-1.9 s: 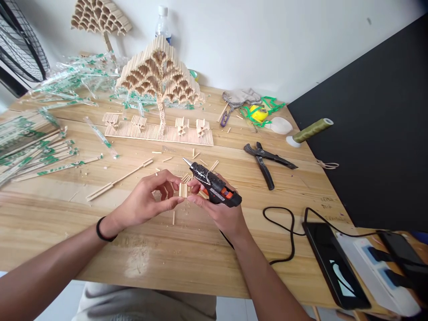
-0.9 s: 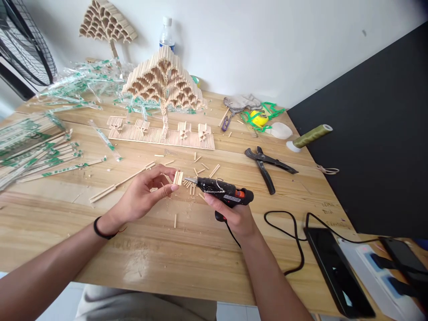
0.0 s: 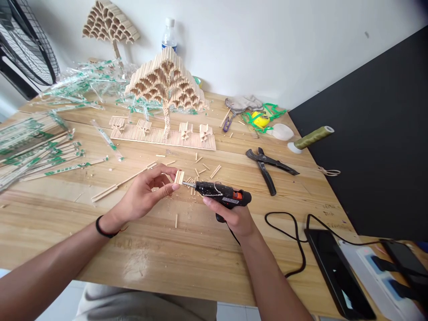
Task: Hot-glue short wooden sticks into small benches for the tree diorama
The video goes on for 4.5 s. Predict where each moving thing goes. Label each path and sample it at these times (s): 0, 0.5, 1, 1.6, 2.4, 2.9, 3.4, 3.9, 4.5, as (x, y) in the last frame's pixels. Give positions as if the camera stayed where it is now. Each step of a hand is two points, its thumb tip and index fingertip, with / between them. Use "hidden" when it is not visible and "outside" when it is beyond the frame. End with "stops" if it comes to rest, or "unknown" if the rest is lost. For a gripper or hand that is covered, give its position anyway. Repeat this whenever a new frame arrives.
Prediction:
black hot glue gun: (222, 193) (223, 192) (224, 192) (224, 191) (213, 184) (206, 181) (205, 176) (222, 184) (217, 186)
small panel of glued wooden sticks: (179, 177) (180, 178) (181, 179) (181, 181) (181, 181) (181, 180) (182, 183) (183, 187) (185, 190)
left hand: (179, 185)/(180, 175) (180, 187)/(181, 176) (180, 188)/(181, 177) (181, 189)/(182, 178) (181, 188)/(181, 179) (181, 188)/(180, 179) (183, 191)/(181, 182) (185, 195)/(181, 185) (186, 197)/(183, 188)
right hand: (203, 197)/(200, 199) (203, 196)/(200, 197) (204, 195)/(201, 196) (205, 192)/(200, 190) (206, 189)/(206, 185) (200, 185)/(201, 182) (200, 182)/(203, 179) (194, 193)/(197, 181) (190, 196)/(194, 184)

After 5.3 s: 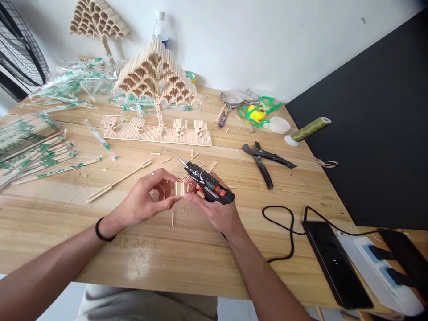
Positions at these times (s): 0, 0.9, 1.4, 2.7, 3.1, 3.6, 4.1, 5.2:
small panel of glued wooden sticks: (179, 189) (178, 183) (178, 179) (171, 173) (168, 171) (168, 171) (164, 169) (170, 175)
left hand: (180, 196)/(177, 186) (178, 191)/(178, 185) (176, 185)/(181, 180) (173, 176)/(173, 169) (169, 172)/(170, 168) (170, 172)/(173, 168) (168, 169)/(172, 166) (174, 177)/(173, 173)
right hand: (183, 194)/(188, 183) (182, 195)/(187, 182) (188, 186)/(189, 182) (192, 189)/(193, 201) (194, 182)/(194, 197) (192, 184)/(192, 201) (194, 196)/(197, 204) (194, 191)/(197, 198)

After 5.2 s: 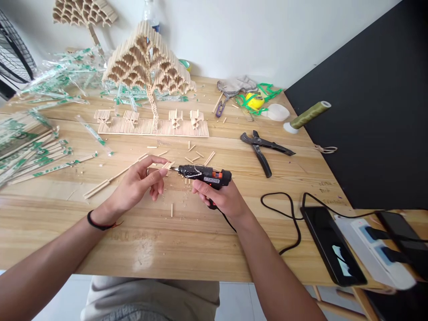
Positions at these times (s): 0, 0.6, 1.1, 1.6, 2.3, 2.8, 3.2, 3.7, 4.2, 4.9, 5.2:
black hot glue gun: (205, 176) (204, 175) (209, 171) (206, 174) (216, 167) (209, 168) (209, 168) (209, 169) (207, 172) (204, 177) (203, 179)
small panel of glued wooden sticks: (167, 167) (168, 165) (168, 165) (167, 164) (176, 175) (183, 184) (184, 185) (181, 180) (173, 172) (170, 169) (168, 167)
left hand: (170, 168)/(170, 165) (167, 166)/(168, 170) (167, 166)/(165, 176) (165, 163)/(161, 184) (176, 183)/(177, 167) (179, 192)/(186, 173) (179, 191)/(185, 175) (180, 190)/(181, 181) (172, 180)/(172, 173) (170, 175)/(168, 171) (169, 173)/(167, 169)
right hand: (191, 181)/(194, 189) (191, 179)/(196, 189) (195, 174)/(198, 186) (193, 177)/(198, 189) (197, 173)/(202, 178) (187, 182)/(190, 181) (185, 184)/(189, 180) (181, 183)/(184, 176) (190, 179)/(197, 180) (191, 184)/(203, 187) (191, 185)/(201, 189)

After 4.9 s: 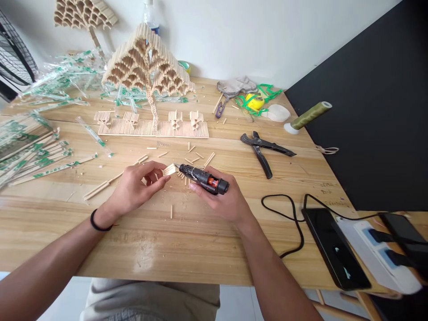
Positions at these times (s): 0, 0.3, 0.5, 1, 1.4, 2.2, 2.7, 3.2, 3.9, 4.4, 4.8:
black hot glue gun: (203, 179) (203, 181) (205, 179) (205, 179) (203, 180) (202, 174) (207, 171) (208, 171) (213, 180) (212, 183) (211, 184)
small panel of glued wooden sticks: (169, 170) (167, 168) (170, 170) (171, 173) (169, 170) (179, 183) (183, 182) (174, 178) (167, 174) stops
left hand: (169, 177)/(167, 173) (169, 175)/(167, 171) (170, 177)/(168, 173) (170, 180)/(168, 174) (169, 177)/(167, 173) (179, 192)/(173, 187) (177, 190)/(181, 175) (173, 186)/(173, 174) (168, 181)/(166, 169) (169, 184)/(167, 173) (169, 184)/(168, 173)
right hand: (190, 185)/(203, 189) (190, 187)/(201, 190) (191, 186)/(203, 190) (192, 185)/(205, 189) (190, 187)/(202, 190) (183, 183)/(189, 183) (186, 180)/(193, 183) (191, 177)/(192, 183) (198, 187)/(196, 190) (193, 191)/(186, 188) (192, 192)/(186, 187)

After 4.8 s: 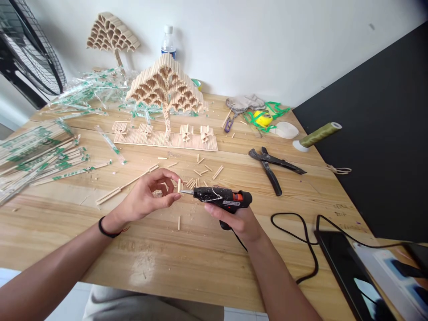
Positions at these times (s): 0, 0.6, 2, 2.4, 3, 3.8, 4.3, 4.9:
black hot glue gun: (222, 198) (222, 198) (222, 195) (223, 195) (209, 184) (203, 182) (229, 181) (218, 189)
small panel of glued wooden sticks: (179, 185) (180, 187) (181, 189) (181, 190) (174, 179) (176, 184) (182, 191) (186, 194)
short wooden stick: hidden hidden hidden hidden hidden hidden (200, 187) (189, 194)
left hand: (180, 194)/(179, 184) (181, 196)/(179, 184) (181, 198)/(181, 186) (181, 198)/(181, 185) (177, 184)/(174, 177) (178, 190)/(176, 182) (183, 199)/(182, 187) (186, 202)/(186, 190)
right hand: (203, 205)/(197, 199) (203, 204)/(197, 200) (205, 199)/(204, 203) (205, 197)/(203, 200) (199, 189)/(204, 187) (196, 188)/(200, 185) (202, 189)/(203, 180) (189, 200)/(194, 188)

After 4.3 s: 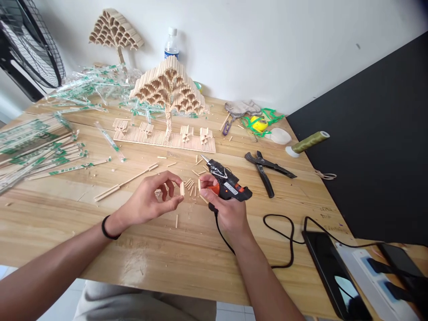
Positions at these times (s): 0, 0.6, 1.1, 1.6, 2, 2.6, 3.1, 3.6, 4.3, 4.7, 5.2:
black hot glue gun: (227, 181) (216, 189) (216, 189) (214, 191) (215, 189) (214, 185) (213, 185) (217, 185) (217, 194) stops
small panel of glued wooden sticks: (182, 189) (185, 192) (185, 193) (185, 194) (185, 194) (187, 190) (187, 192) (184, 188) (178, 178) stops
short wooden stick: (199, 186) (189, 192) (188, 193) (187, 194) (188, 194) hidden hidden hidden hidden hidden hidden
left hand: (182, 197)/(182, 186) (185, 200)/(185, 189) (185, 202)/(186, 189) (184, 201)/(187, 191) (184, 201)/(186, 191) (185, 197)/(189, 191) (185, 191)/(191, 192) (185, 196)/(186, 187) (179, 187)/(180, 176) stops
right hand: (201, 188)/(202, 179) (188, 198)/(193, 187) (187, 198)/(192, 187) (186, 198)/(194, 190) (188, 199)/(195, 187) (190, 193)/(194, 185) (190, 191)/(195, 185) (198, 186)/(201, 188) (200, 198)/(198, 198) (200, 199)/(198, 200) (200, 198)/(199, 204)

